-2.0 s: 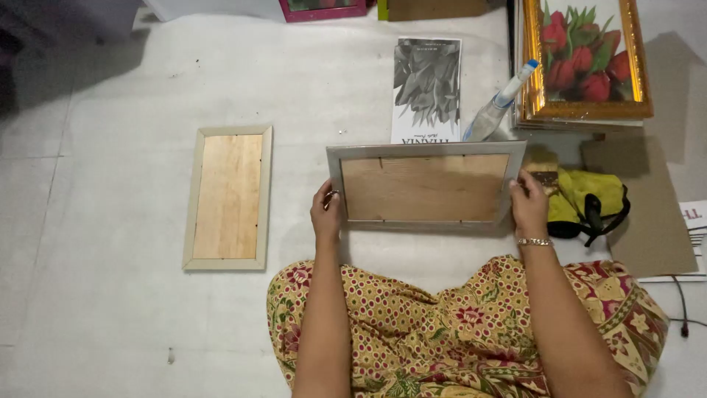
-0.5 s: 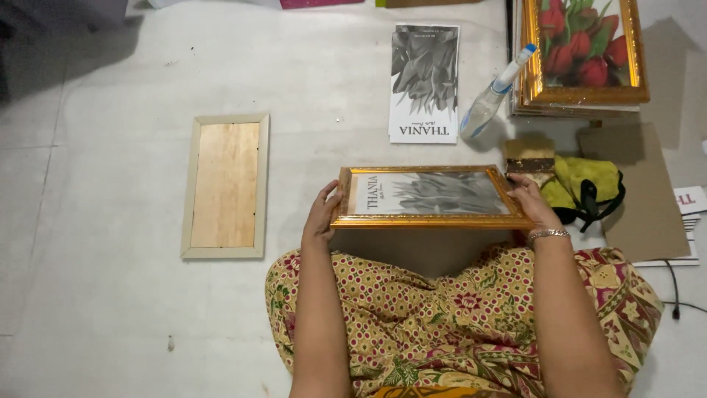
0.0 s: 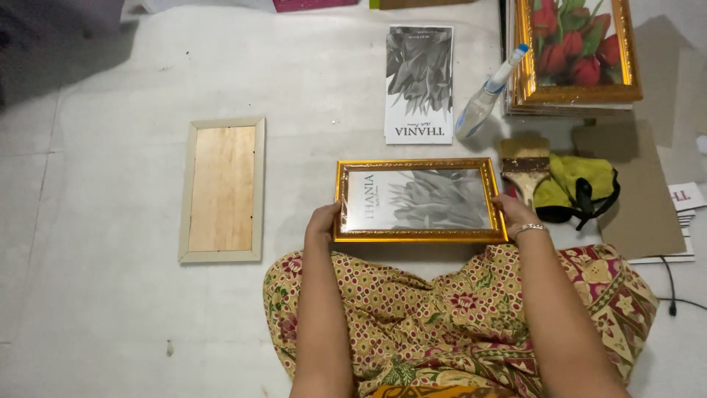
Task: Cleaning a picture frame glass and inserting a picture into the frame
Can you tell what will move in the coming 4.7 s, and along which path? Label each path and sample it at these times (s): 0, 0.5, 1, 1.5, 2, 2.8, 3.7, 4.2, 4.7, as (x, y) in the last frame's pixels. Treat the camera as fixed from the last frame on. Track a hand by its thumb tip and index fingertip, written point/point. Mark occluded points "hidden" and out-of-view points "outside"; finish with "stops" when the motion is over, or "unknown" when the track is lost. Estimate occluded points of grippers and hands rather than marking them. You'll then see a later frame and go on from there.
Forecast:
wide wooden paintbrush: (526, 172) (526, 172) (526, 176) (529, 173) (525, 174) (496, 159) (363, 169) (440, 161) (445, 169)
left hand: (340, 201)/(337, 205) (338, 199)/(336, 203) (337, 199)/(335, 205) (340, 198)/(337, 204) (337, 194)/(336, 201) (333, 193)/(335, 200) (335, 193)/(339, 202) (335, 190)/(340, 199) (328, 183)/(340, 199)
right hand: (491, 200)/(495, 196) (476, 203)/(487, 203) (529, 192)/(534, 191) (532, 198)/(546, 189) (524, 178)/(530, 181) (495, 152)/(500, 155) (377, 176)/(369, 165) (440, 170)/(440, 153) (447, 175)/(457, 170)

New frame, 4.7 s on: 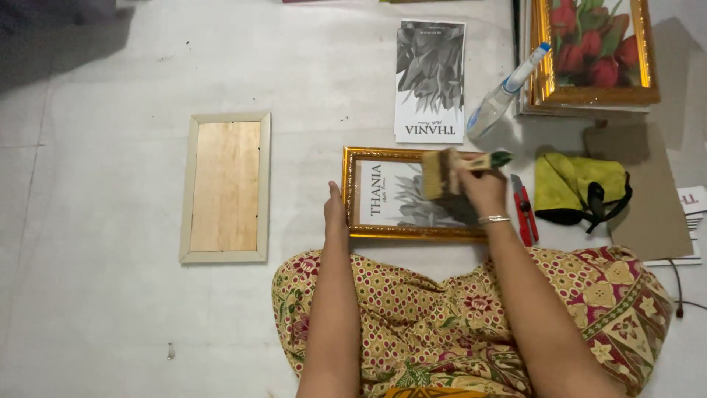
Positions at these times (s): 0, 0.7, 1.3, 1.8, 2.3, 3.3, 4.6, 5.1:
wide wooden paintbrush: (458, 167) (417, 194) (376, 200) (523, 199) (487, 167) (395, 194) (438, 149) (550, 172)
right hand: (455, 172)/(465, 167) (412, 198)/(417, 182) (371, 204)/(376, 187) (518, 198)/(523, 186) (479, 163)/(496, 165) (392, 188)/(398, 180) (430, 156)/(444, 146) (537, 181)/(518, 168)

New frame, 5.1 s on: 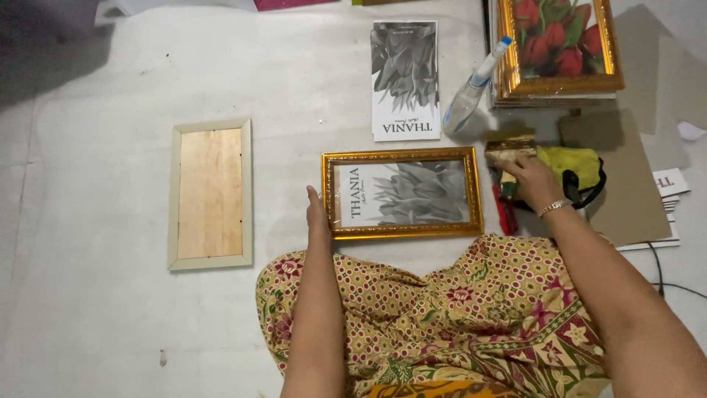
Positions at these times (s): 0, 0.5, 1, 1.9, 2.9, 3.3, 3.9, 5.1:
clear spray bottle with blue nozzle: (470, 94) (470, 94) (470, 89) (509, 187) (487, 124) (475, 102) (474, 107) (474, 107)
yellow cloth with black trim: (572, 177) (572, 177) (572, 177) (572, 177) (572, 177) (572, 177) (561, 183) (519, 187)
left hand: (310, 180)/(324, 198) (307, 184)/(324, 199) (324, 192)/(332, 202) (324, 191)/(332, 201) (325, 193)/(333, 202) (324, 193)/(335, 205) stops
right hand: (518, 174)/(499, 162) (498, 180)/(499, 175) (463, 83)/(493, 60) (478, 176)/(486, 169) (481, 102)/(492, 93) (476, 92)/(496, 75) (563, 177)/(564, 162) (528, 179)/(525, 159)

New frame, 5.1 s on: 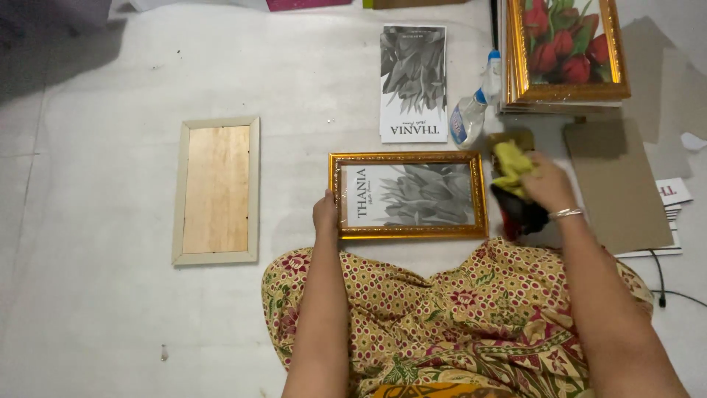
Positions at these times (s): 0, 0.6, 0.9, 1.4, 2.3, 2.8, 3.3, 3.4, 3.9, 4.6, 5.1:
yellow cloth with black trim: (518, 185) (381, 214) (454, 206) (364, 202) (369, 192) (428, 177) (388, 187) (369, 194) (452, 195) (377, 218) (456, 218)
right hand: (527, 178)/(524, 159) (366, 221)/(353, 205) (451, 206)/(454, 187) (351, 198)/(338, 188) (363, 191)/(359, 168) (429, 173)/(425, 151) (384, 185)/(382, 164) (354, 193)/(351, 173) (450, 198)/(444, 178) (369, 227)/(367, 218) (449, 218)/(437, 207)

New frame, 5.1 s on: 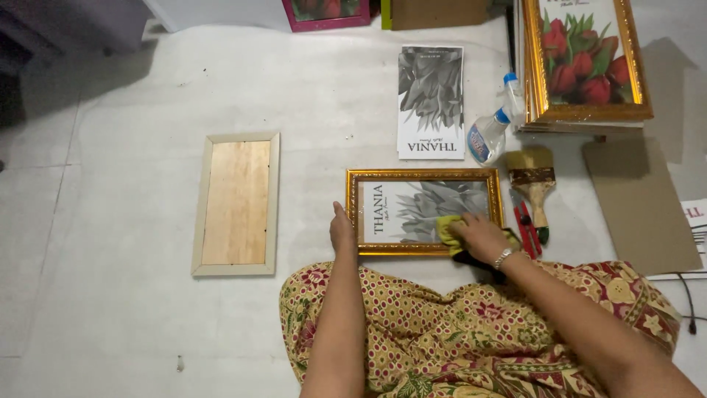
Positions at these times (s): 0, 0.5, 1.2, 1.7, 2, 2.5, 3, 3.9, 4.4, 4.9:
yellow cloth with black trim: (471, 239) (374, 225) (432, 216) (386, 218) (454, 202) (414, 198) (412, 203) (380, 218) (477, 203) (387, 221)
right hand: (463, 238)/(451, 227) (366, 226)/(357, 212) (427, 216)/(425, 203) (377, 214)/(366, 201) (447, 199)/(441, 176) (407, 192)/(410, 169) (407, 199)/(401, 178) (370, 226)/(358, 205) (474, 206)/(475, 184) (377, 220)/(369, 200)

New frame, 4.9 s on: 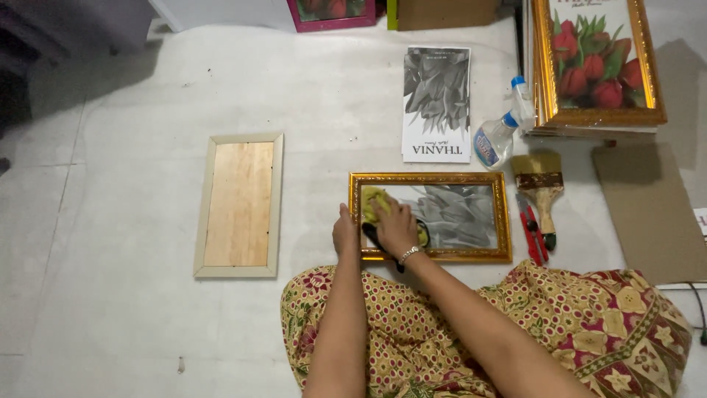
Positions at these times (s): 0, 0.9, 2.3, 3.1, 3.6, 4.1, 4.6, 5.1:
yellow cloth with black trim: (389, 221) (441, 231) (400, 239) (473, 212) (386, 230) (411, 207) (478, 203) (378, 218)
right hand: (379, 221)/(372, 200) (438, 232)/(438, 214) (396, 240)/(388, 226) (470, 211)/(470, 195) (375, 234)/(380, 209) (408, 205)/(406, 183) (466, 198)/(476, 178) (368, 224)/(353, 203)

